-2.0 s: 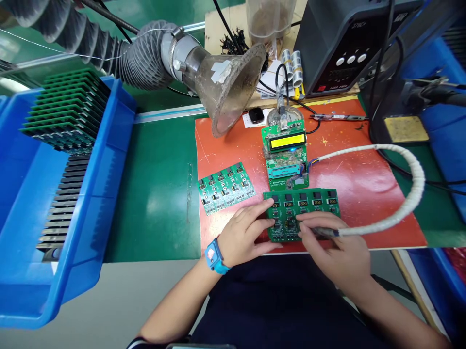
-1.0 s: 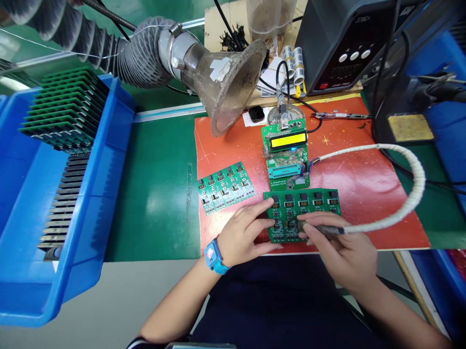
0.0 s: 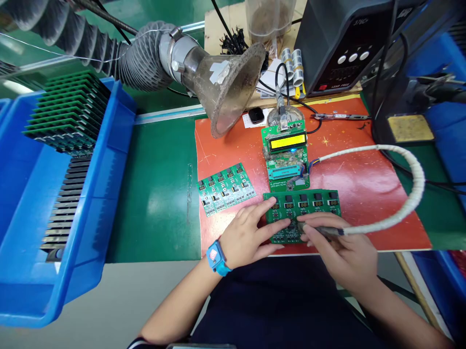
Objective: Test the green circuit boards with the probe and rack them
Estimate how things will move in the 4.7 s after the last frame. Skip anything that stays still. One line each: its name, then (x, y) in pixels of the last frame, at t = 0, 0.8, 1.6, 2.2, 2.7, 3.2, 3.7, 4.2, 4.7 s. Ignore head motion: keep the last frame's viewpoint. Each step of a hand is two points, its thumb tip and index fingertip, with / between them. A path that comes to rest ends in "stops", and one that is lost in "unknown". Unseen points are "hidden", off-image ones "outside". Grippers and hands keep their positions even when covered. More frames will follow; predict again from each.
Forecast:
test probe with white wrapped cable: (331, 232) (331, 231) (333, 233) (315, 236) (309, 237) stops
left hand: (282, 248)/(287, 221) (284, 252)/(280, 215) (282, 251)/(278, 208) (282, 249)/(279, 208) (282, 248)/(279, 208) (280, 245)/(281, 220) (281, 246)/(285, 221) (281, 245)/(287, 220) (280, 243)/(280, 216)
right hand: (309, 228)/(307, 227) (309, 227)/(307, 227) (309, 230)/(307, 227) (293, 231)/(291, 228) (289, 229)/(288, 228) (291, 231)/(291, 229) stops

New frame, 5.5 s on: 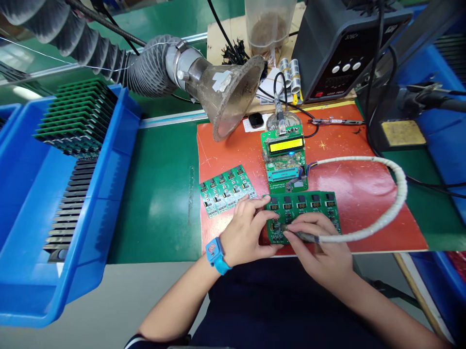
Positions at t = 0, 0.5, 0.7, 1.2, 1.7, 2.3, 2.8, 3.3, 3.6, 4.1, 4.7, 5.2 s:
test probe with white wrapped cable: (308, 238) (310, 237) (312, 235) (361, 228) (361, 228) (385, 229) (372, 226) (369, 228) stops
green circuit board panel: (303, 217) (303, 217) (303, 217) (303, 217) (302, 217) (283, 214) (221, 188) stops
left hand: (280, 245)/(277, 216) (280, 244)/(277, 217) (278, 243)/(278, 220) (285, 246)/(285, 223) (285, 245)/(286, 219) (267, 242)/(260, 204) (238, 220)/(232, 194) (277, 246)/(280, 217) (277, 248)/(279, 222) (277, 249)/(275, 223) (295, 246)/(300, 218) (295, 246)/(293, 216)
right hand: (290, 231)/(290, 229) (292, 231)/(291, 228) (293, 232)/(293, 228) (334, 225)/(340, 222) (335, 225)/(340, 222) (358, 226)/(361, 218) (349, 224)/(350, 217) (343, 223)/(345, 221) stops

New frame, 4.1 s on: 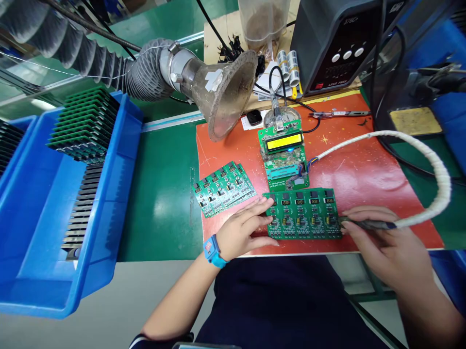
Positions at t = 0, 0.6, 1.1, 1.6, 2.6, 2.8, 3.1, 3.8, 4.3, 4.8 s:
test probe with white wrapped cable: (374, 225) (373, 225) (373, 225) (373, 225) (368, 227) (364, 227) (354, 226) stops
left hand: (277, 248)/(274, 222) (296, 245)/(301, 217) (295, 245)/(294, 214) (290, 246)/(285, 218) stops
right hand: (346, 222)/(348, 224) (348, 222)/(348, 221) (346, 221)/(347, 220) (345, 223)/(347, 220) (343, 227)/(344, 222) (337, 225)/(338, 221) (331, 223)/(330, 220) stops

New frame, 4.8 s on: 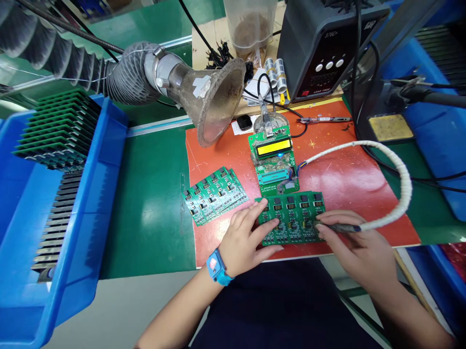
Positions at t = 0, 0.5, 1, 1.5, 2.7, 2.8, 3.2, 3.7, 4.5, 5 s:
test probe with white wrapped cable: (344, 228) (345, 228) (345, 228) (347, 228) (333, 232) stops
left hand: (282, 249)/(276, 221) (283, 249)/(276, 221) (282, 249)/(276, 221) (282, 249)/(276, 221) (282, 249)/(277, 221) (283, 249)/(277, 221) (282, 249)/(277, 221) (282, 248)/(276, 220) (281, 253)/(267, 224) (281, 253)/(265, 228)
right hand: (322, 226)/(321, 224) (322, 226)/(322, 225) (321, 225)/(321, 225) (324, 226)/(323, 226) (312, 228)/(312, 227) stops

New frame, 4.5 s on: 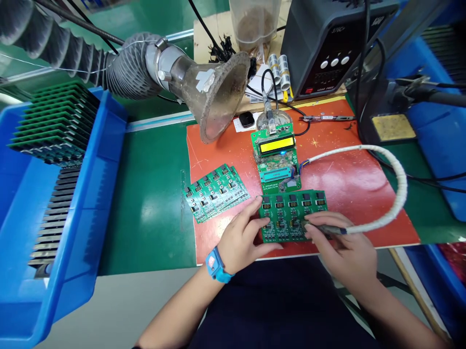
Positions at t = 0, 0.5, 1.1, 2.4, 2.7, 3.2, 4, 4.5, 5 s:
test probe with white wrapped cable: (333, 230) (332, 230) (332, 230) (315, 230) stops
left hand: (282, 251)/(268, 221) (282, 251)/(266, 225) (283, 249)/(270, 208) stops
right hand: (310, 225)/(310, 225) (310, 226)/(311, 225) (311, 226)/(310, 225) (295, 224)/(295, 225) stops

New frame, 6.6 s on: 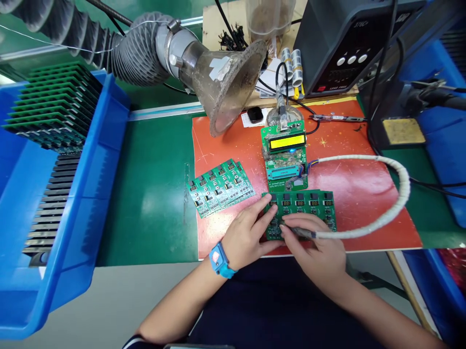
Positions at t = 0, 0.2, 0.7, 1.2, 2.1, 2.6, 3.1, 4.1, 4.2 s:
test probe with white wrapped cable: (306, 234) (306, 232) (307, 234) (306, 233) (306, 233) (307, 233) (307, 232) (368, 224) (366, 224)
green circuit board panel: (300, 216) (300, 216) (300, 216) (300, 216) (300, 216) (300, 216) (300, 215) (222, 190) (222, 190)
left hand: (284, 241)/(278, 207) (283, 240)/(279, 208) (284, 242)/(279, 208) (283, 241)/(279, 207) (280, 234)/(284, 198) (281, 235)/(283, 194) (287, 240)/(287, 194) (263, 240)/(266, 210) (275, 246)/(280, 218)
right hand: (286, 225)/(285, 226) (286, 224)/(285, 226) (287, 225)/(286, 225) (287, 225)/(286, 225) (287, 225)/(286, 226) (287, 225)/(286, 226) (290, 227)/(288, 225) (346, 220)/(345, 216) (345, 221)/(343, 217)

